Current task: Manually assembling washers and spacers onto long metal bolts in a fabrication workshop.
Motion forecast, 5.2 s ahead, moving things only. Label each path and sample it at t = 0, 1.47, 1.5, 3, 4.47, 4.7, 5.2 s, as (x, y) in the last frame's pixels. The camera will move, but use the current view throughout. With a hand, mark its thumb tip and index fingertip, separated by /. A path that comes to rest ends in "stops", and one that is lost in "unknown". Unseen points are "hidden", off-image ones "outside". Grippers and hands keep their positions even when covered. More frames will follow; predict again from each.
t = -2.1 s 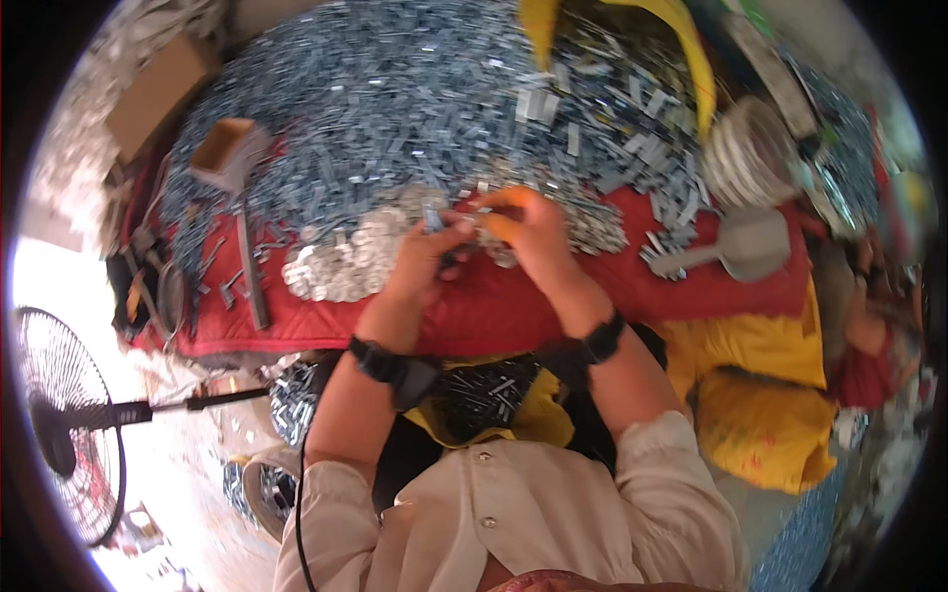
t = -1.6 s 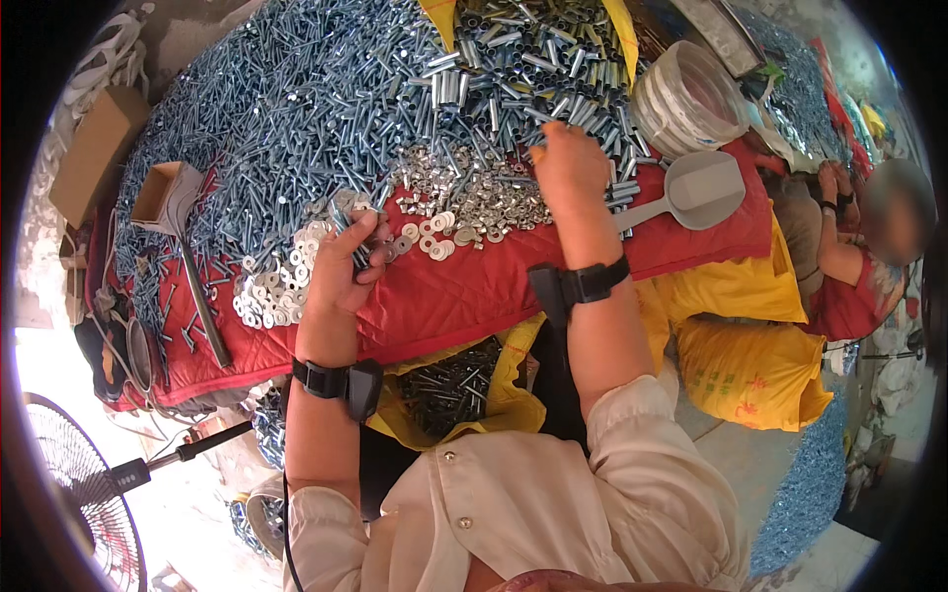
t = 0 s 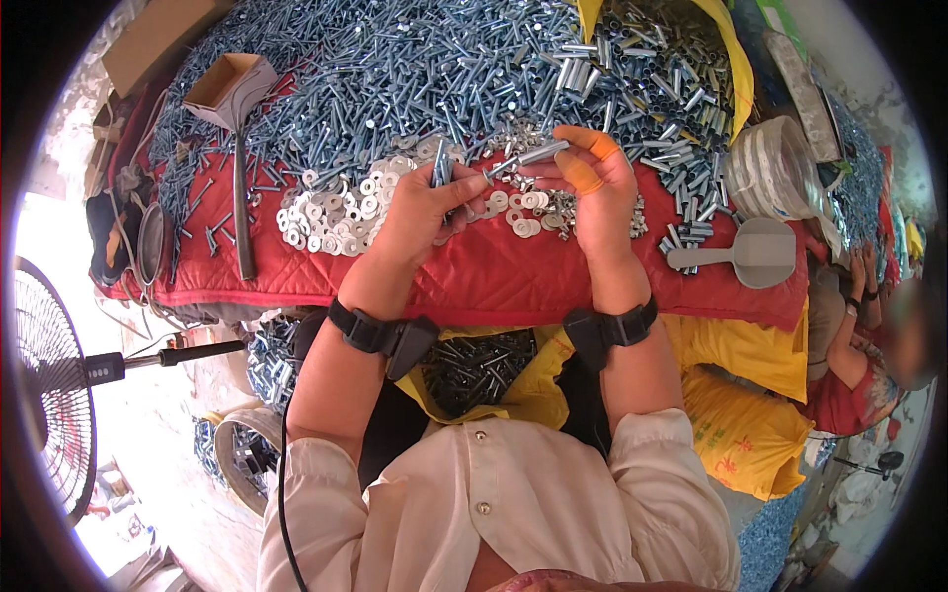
bunch of long blue steel bolts: (441, 172) (450, 181) (452, 181) (459, 205) (443, 186) (455, 188) (429, 175)
long steel bolt: (501, 167) (476, 195) (478, 195) hidden hidden hidden hidden
silver spacer sleeve: (544, 151) (488, 192) (490, 192) hidden hidden hidden hidden
long steel bolt: hidden hidden hidden hidden (488, 183) (488, 187) (473, 170)
left hand: (476, 179)/(475, 184) (485, 201)/(474, 193) (485, 201)/(475, 194) (479, 221)/(497, 222) (478, 188)/(480, 189) (490, 191)/(493, 192) (466, 170)/(466, 172)
right hand: (565, 151)/(558, 132) (507, 197)/(509, 182) (507, 199)/(510, 185) (490, 202)/(491, 183) (505, 186)/(511, 169) (499, 189)/(506, 179) (610, 157)/(625, 149)

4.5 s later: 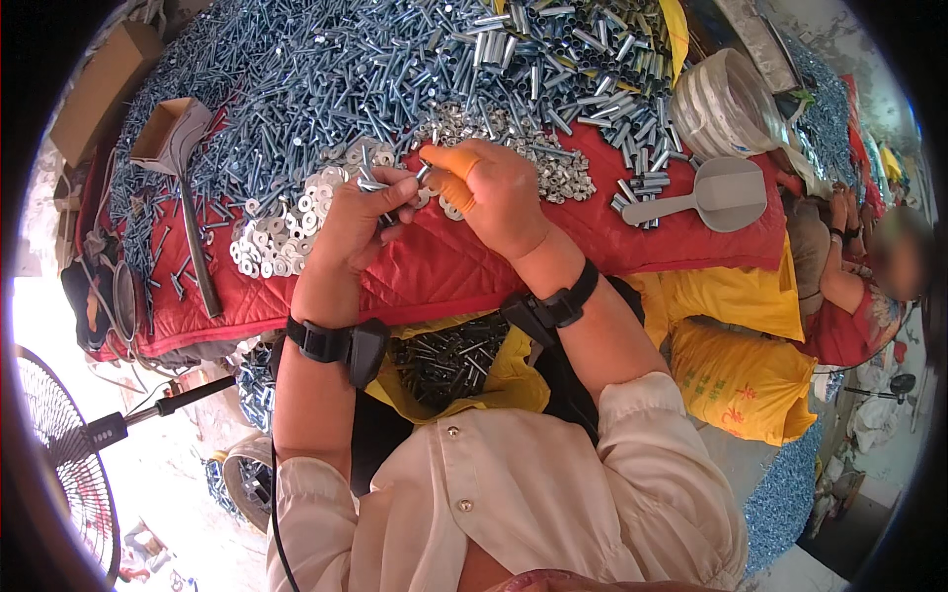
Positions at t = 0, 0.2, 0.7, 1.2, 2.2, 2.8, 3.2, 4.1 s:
bunch of long blue steel bolts: (375, 188) (388, 187) (360, 180) (372, 170) (352, 172) (364, 181) (332, 186) (363, 184)
long steel bolt: (419, 175) (420, 179) (401, 165) (424, 165) (408, 155) (384, 181) (363, 165) (401, 180)
silver spacer sleeve: hidden hidden (560, 106) (458, 149) (443, 138) (392, 176) (369, 157) (406, 177)
left hand: (410, 182)/(412, 182) (422, 182)/(426, 183) (395, 167)/(395, 169) (409, 176)/(411, 174) (389, 168)/(392, 168) (395, 177)/(398, 178) (363, 169)/(368, 176) (400, 188)/(400, 188)
right hand: (433, 175)/(435, 157) (429, 179)/(435, 167) (546, 123)/(561, 112) (471, 159)/(459, 129) (444, 141)/(445, 115) (408, 165)/(409, 158) (420, 171)/(417, 164) (425, 178)/(422, 160)

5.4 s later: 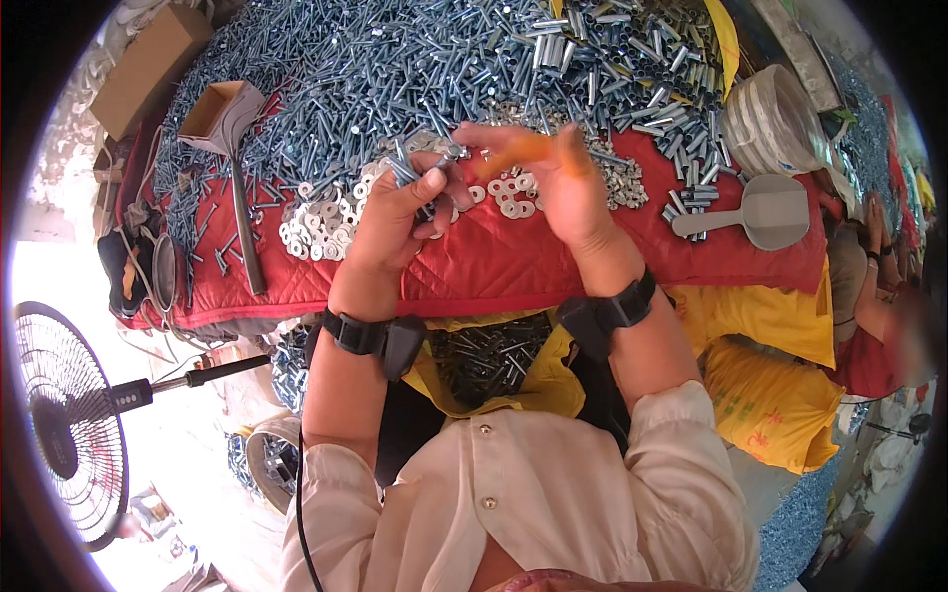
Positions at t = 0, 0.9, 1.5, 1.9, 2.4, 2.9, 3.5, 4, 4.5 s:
bunch of long blue steel bolts: (407, 176) (433, 177) (441, 180) (421, 168) (422, 170) (439, 170) (417, 167) stops
long steel bolt: hidden (471, 168) (471, 183) (456, 163) (460, 165) (472, 166) (474, 152) (449, 151) (454, 163)
silver spacer sleeve: hidden hidden hidden hidden hidden (495, 144) (503, 132) (455, 146) (461, 156)
left hand: (434, 167)/(448, 172) (467, 185)/(472, 195) (472, 194)/(469, 193) (458, 173)/(458, 179) (454, 173)/(463, 176) (474, 177)/(472, 180) (452, 165)/(456, 174) (438, 159)/(447, 168) (448, 168)/(449, 171)
right hand: (581, 121)/(480, 168) (506, 193)/(505, 177) (483, 170)/(473, 161) (570, 112)/(574, 94) (603, 111)/(604, 96) (522, 130)/(506, 128) (527, 123)/(511, 118) (499, 172)/(503, 154) (508, 147)/(508, 146)

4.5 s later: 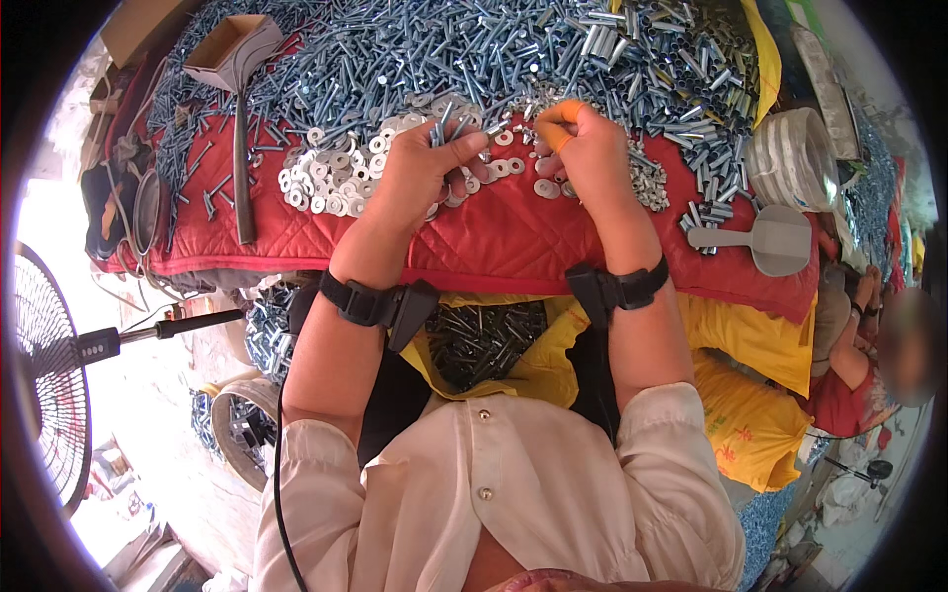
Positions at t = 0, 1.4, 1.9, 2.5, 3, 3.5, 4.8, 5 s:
bunch of long blue steel bolts: (440, 132) (457, 156) (454, 152) (450, 141) (437, 133) (439, 134) stops
long steel bolt: (487, 133) (503, 173) hidden hidden hidden hidden hidden hidden
silver spacer sleeve: (496, 127) (511, 170) hidden hidden hidden hidden hidden hidden
long steel bolt: hidden hidden (489, 153) (504, 143) (467, 123) (504, 121) (490, 129) (496, 131)
silver spacer sleeve: hidden hidden hidden hidden (622, 88) (566, 112) (499, 123) (503, 125)
left hand: (481, 137)/(479, 141) (491, 171)/(489, 186) (488, 165)/(501, 167) (488, 152)/(491, 158) (477, 132)/(484, 143) (482, 131)/(481, 140) (483, 137)/(483, 142) (483, 139)/(485, 143)
right hand: (544, 128)/(542, 127) (551, 122)/(545, 124) (529, 147)/(531, 144) (570, 119)/(575, 109) (636, 113)/(637, 104) (577, 122)/(576, 86) (547, 116)/(537, 105) (555, 122)/(543, 107)

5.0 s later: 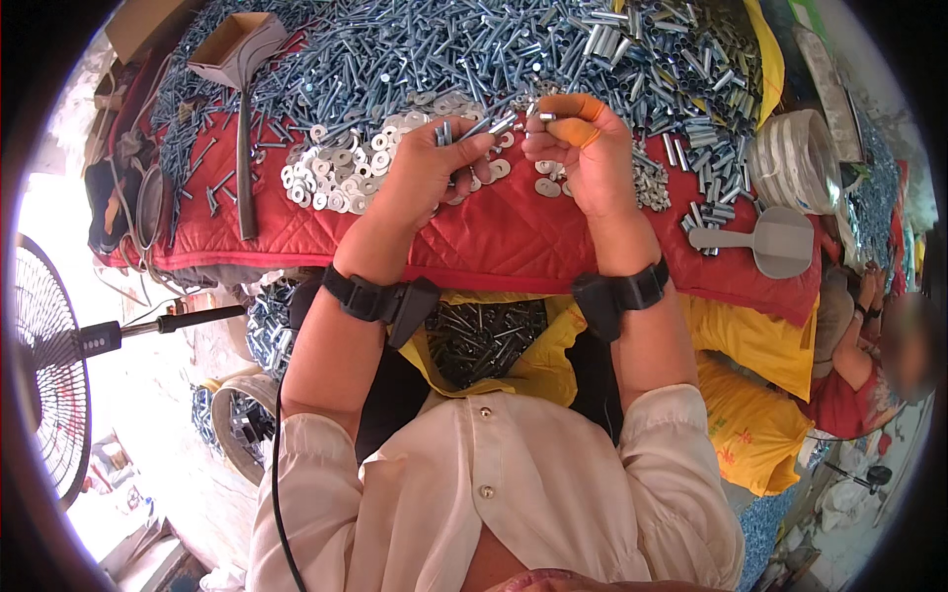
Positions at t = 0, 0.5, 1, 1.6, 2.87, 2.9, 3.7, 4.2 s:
silver spacer sleeve: hidden hidden hidden hidden hidden hidden (661, 141) (610, 120)
small steel nut: (545, 117) (526, 134) (524, 133) (511, 117) hidden hidden hidden hidden
right hand: (555, 120)/(544, 106) (531, 134)/(523, 116) (529, 142)/(529, 122) (612, 98)/(531, 114) (525, 125)/(528, 120) (523, 125)/(526, 120) (673, 150)/(675, 142) (614, 121)/(613, 112)

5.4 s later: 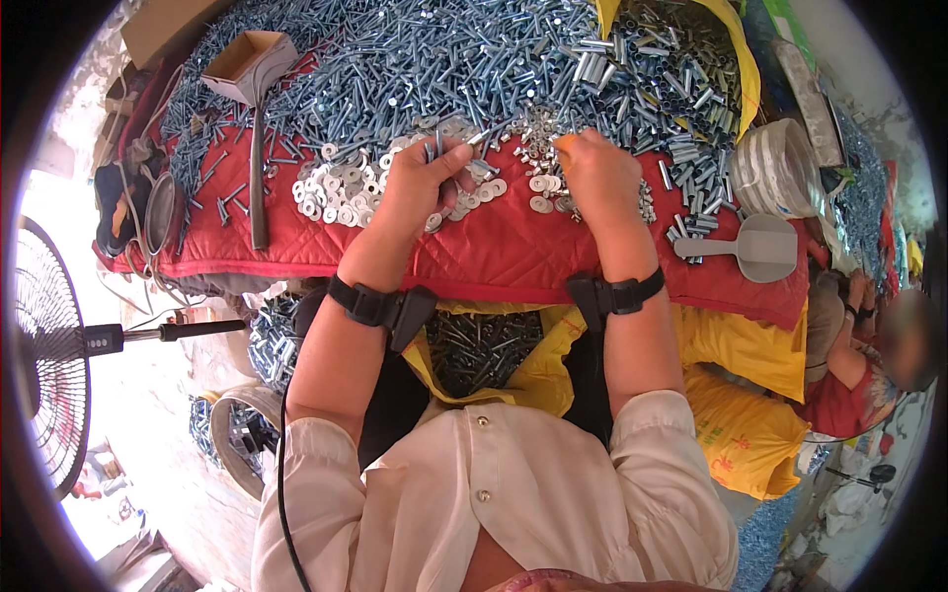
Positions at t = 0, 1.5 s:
bunch of long blue steel bolts: (434, 149) (488, 159)
long steel bolt: (472, 142) (520, 164)
silver spacer sleeve: (480, 138) (529, 163)
left hand: (464, 146)/(471, 155) (515, 171)/(511, 175)
right hand: (565, 159)/(563, 148) (542, 158)/(548, 151)

